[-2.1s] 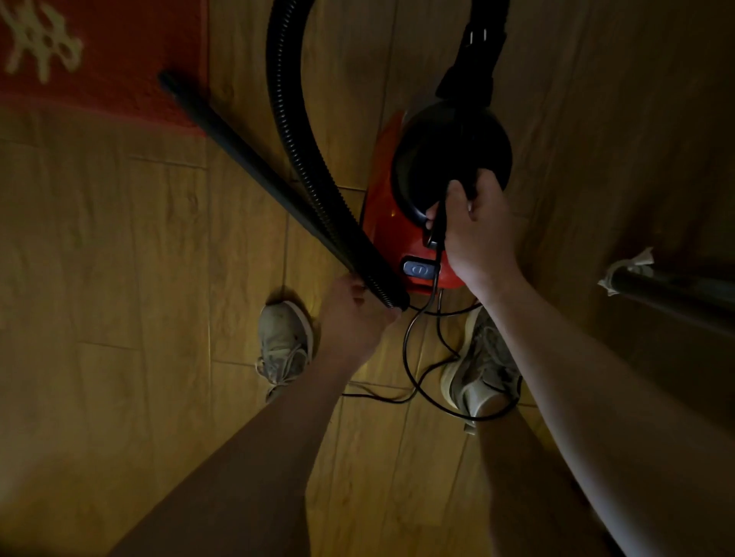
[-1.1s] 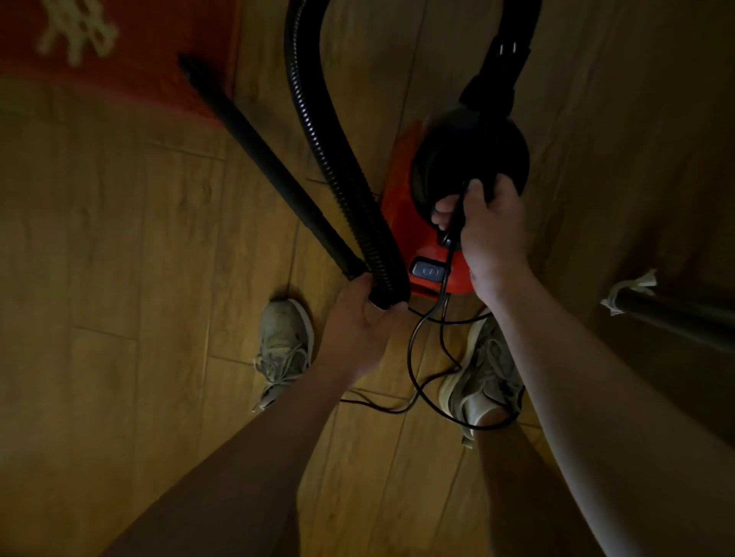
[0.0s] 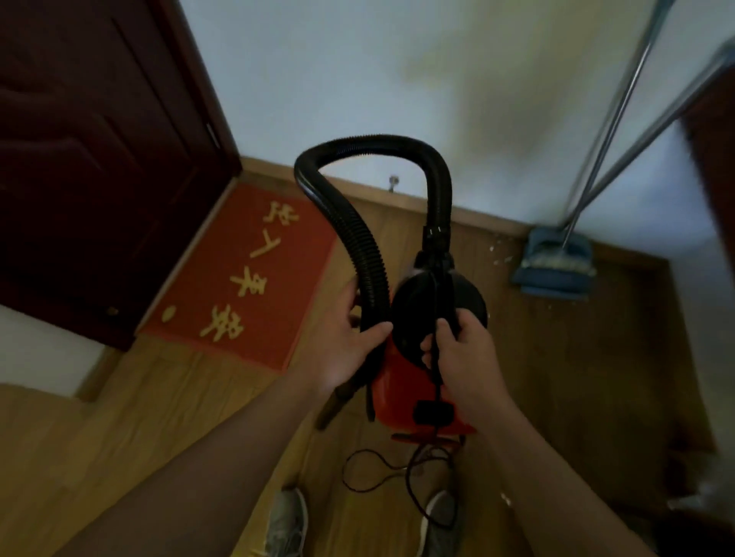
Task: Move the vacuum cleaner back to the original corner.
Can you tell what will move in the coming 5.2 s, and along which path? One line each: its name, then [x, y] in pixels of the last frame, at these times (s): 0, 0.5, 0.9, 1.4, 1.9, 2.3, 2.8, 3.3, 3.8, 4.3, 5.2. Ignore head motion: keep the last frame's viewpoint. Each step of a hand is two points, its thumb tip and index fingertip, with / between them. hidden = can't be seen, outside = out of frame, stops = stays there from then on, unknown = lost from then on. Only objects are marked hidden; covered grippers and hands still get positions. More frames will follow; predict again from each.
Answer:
red and black vacuum cleaner with hose: [427, 348] outside hidden hidden hidden hidden hidden hidden hidden hidden hidden

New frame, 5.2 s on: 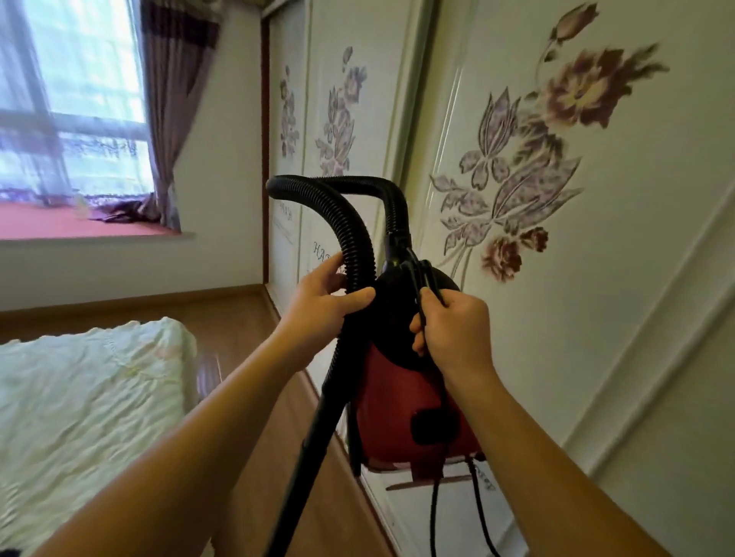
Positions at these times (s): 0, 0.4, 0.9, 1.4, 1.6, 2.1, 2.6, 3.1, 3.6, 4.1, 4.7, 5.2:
red and black vacuum cleaner with hose: [413, 365] [350, 261] [309, 212] [250, 202] [233, 193] [231, 182] [240, 180] [247, 208] [249, 246] [253, 278] [251, 288] [251, 292]
left hand: [372, 289]/[372, 252] [325, 220]/[323, 193] [283, 192]/[281, 172] [229, 189]/[220, 173] [215, 181]/[208, 168] [217, 172]/[213, 159] [226, 177]/[223, 168] [234, 207]/[232, 201] [239, 247]/[238, 246] [243, 277]/[243, 279] [241, 287]/[241, 289] [242, 291]/[241, 293]
right hand: [426, 288]/[416, 321] [362, 224]/[354, 243] [307, 191]/[304, 204] [254, 186]/[250, 195] [240, 179]/[236, 188] [239, 173]/[235, 178] [245, 175]/[241, 179] [252, 205]/[249, 208] [253, 243]/[251, 246] [256, 274]/[254, 276] [253, 286]/[251, 288] [255, 292]/[253, 293]

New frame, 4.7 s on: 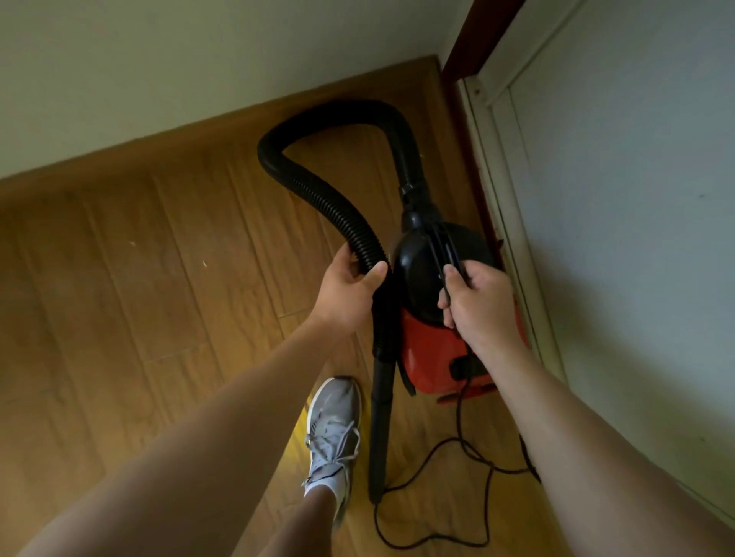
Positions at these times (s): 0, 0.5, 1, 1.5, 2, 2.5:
red and black vacuum cleaner with hose: [446, 310] [436, 293] [443, 308] [446, 309] [447, 306] [441, 315]
left hand: [382, 263]/[377, 250] [385, 257]/[374, 241] [398, 275]/[379, 253] [403, 295]/[379, 259] [402, 294]/[376, 256] [375, 298]/[350, 277]
right hand: [450, 264]/[442, 294] [454, 279]/[444, 296] [461, 289]/[450, 300] [462, 289]/[464, 279] [466, 293]/[470, 250] [455, 293]/[459, 250]

